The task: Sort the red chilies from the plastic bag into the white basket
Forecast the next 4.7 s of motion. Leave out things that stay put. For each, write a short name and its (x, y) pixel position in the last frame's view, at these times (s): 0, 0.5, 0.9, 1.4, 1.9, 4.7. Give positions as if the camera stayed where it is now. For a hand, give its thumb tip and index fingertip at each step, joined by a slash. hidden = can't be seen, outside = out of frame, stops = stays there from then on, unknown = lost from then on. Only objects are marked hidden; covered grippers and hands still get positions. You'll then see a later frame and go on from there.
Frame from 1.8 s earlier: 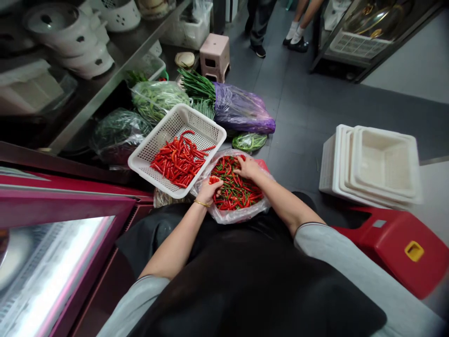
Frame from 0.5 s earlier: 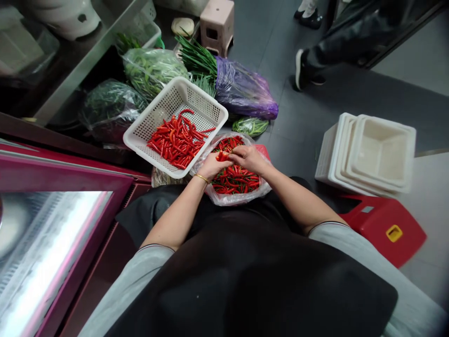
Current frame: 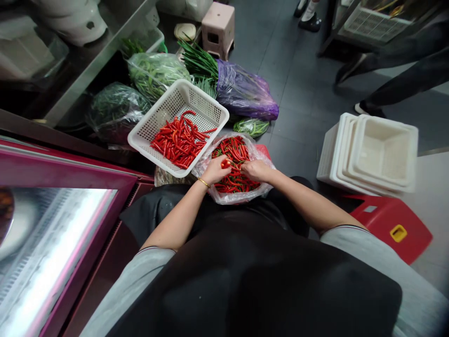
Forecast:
handful of red chilies: (225, 164) (210, 158) (204, 156) (199, 154) (211, 154) hidden
left hand: (229, 170)/(228, 166) (222, 163)/(217, 156) (217, 164)/(213, 160) (210, 158)/(204, 155) (226, 159)/(220, 158) unknown
right hand: (241, 171)/(244, 173) (233, 177)/(236, 174) (220, 164)/(223, 168) (228, 162)/(227, 162) (229, 157)/(230, 155) (239, 170)/(243, 169)

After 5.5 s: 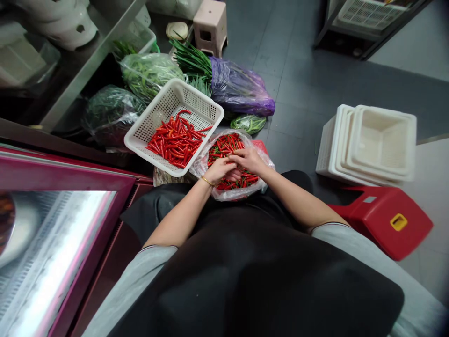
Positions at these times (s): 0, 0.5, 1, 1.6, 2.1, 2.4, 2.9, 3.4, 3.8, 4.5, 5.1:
handful of red chilies: hidden hidden hidden hidden hidden hidden hidden hidden hidden (220, 164) (208, 156)
left hand: (241, 165)/(240, 166) (215, 158)/(217, 161) (231, 147)/(233, 156) (224, 153)/(222, 161) (220, 180)/(219, 182) (218, 171)/(216, 174) (226, 156)/(220, 162) unknown
right hand: (231, 155)/(232, 160) (236, 166)/(238, 167) (230, 152)/(229, 155) (245, 162)/(245, 158) (252, 170)/(252, 170) (246, 159)/(245, 157) (225, 161)/(224, 160) (225, 165)/(232, 169) (229, 154)/(229, 162) (227, 160)/(228, 164) (222, 146)/(222, 148)

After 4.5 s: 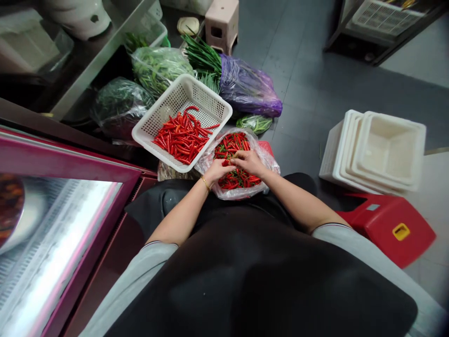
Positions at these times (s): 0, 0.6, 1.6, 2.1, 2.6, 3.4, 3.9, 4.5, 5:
handful of red chilies: (226, 163) (215, 155) (230, 168) (211, 156) (217, 161) (221, 162) (202, 153) (215, 156) (208, 155)
left hand: (238, 170)/(231, 170) (225, 158)/(222, 157) (237, 172)/(232, 171) (222, 159)/(221, 162) (227, 166)/(222, 169) (232, 168)/(226, 170) (209, 159)/(207, 158) (228, 160)/(225, 159) (218, 160)/(215, 160)
right hand: (233, 160)/(234, 164) (228, 146)/(229, 147) (234, 160)/(236, 166) (235, 158)/(236, 158) (224, 156)/(223, 153) (231, 156)/(235, 167) (224, 159)/(226, 159) (226, 152)/(231, 155) (223, 164)/(224, 162)

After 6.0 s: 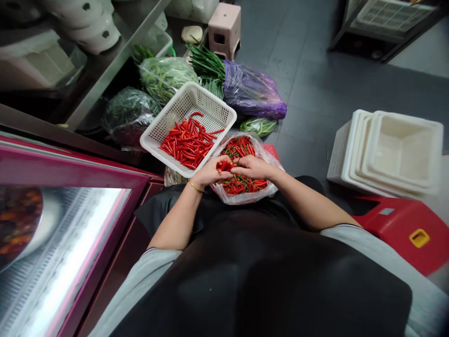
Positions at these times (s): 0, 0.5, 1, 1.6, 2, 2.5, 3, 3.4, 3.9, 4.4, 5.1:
handful of red chilies: (224, 166) (208, 155) hidden hidden hidden hidden hidden hidden hidden hidden hidden
handful of red chilies: hidden hidden hidden hidden hidden hidden hidden (235, 170) (231, 180) (231, 169) (225, 168)
left hand: (233, 177)/(229, 169) (218, 160)/(213, 155) (242, 167)/(243, 168) (226, 166)/(226, 168) unknown
right hand: (232, 171)/(239, 173) (235, 171)/(236, 168) (241, 162)/(239, 164) (238, 184)/(236, 186) (240, 167)/(238, 167) (241, 166)/(239, 168) (242, 161)/(242, 168) (243, 168)/(241, 165) (243, 164)/(240, 163) (246, 152)/(238, 165) (231, 159)/(237, 172)

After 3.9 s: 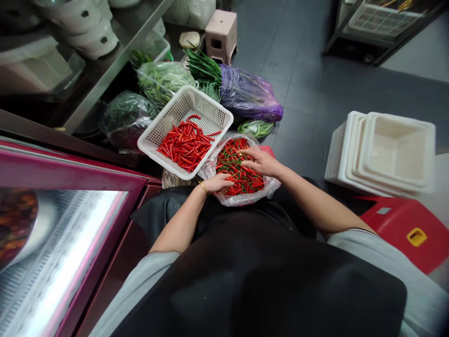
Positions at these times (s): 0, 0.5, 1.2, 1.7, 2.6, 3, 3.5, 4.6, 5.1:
handful of red chilies: (229, 180) (227, 169) (222, 168) (200, 157) (160, 169) (182, 168) (221, 169) (215, 163) (241, 205)
left hand: (238, 185)/(231, 184) (235, 176)/(229, 177) (232, 168)/(227, 171) (210, 158)/(205, 161) (176, 167)/(168, 171) (198, 168)/(191, 168) (233, 169)/(227, 169) (225, 167)/(223, 167) (238, 208)/(239, 206)
right hand: (240, 164)/(237, 163) (241, 152)/(235, 165) (227, 159)/(234, 172) (225, 177)/(229, 172) (211, 186)/(211, 184) (248, 171)/(249, 170) (238, 164)/(239, 163) (240, 170)/(234, 159) (265, 181)/(263, 180)

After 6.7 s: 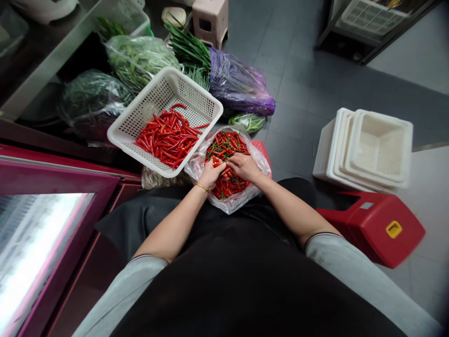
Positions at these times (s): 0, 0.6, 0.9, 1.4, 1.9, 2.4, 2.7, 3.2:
handful of red chilies: (217, 163) (206, 158) (214, 160) (212, 162) (208, 159) (212, 164) (215, 165) (219, 171)
left hand: (230, 162)/(222, 164) (223, 162)/(213, 162) (228, 163)/(218, 162) (226, 168)/(219, 166) (222, 162)/(213, 163) (226, 168)/(217, 166) (228, 173)/(222, 167) (232, 175)/(222, 175)
right hand: (228, 163)/(228, 165) (232, 164)/(232, 163) (228, 158)/(230, 163) (234, 167)/(233, 167) (240, 171)/(238, 164) (228, 164)/(227, 166) (224, 170)/(226, 168) (233, 169)/(233, 171)

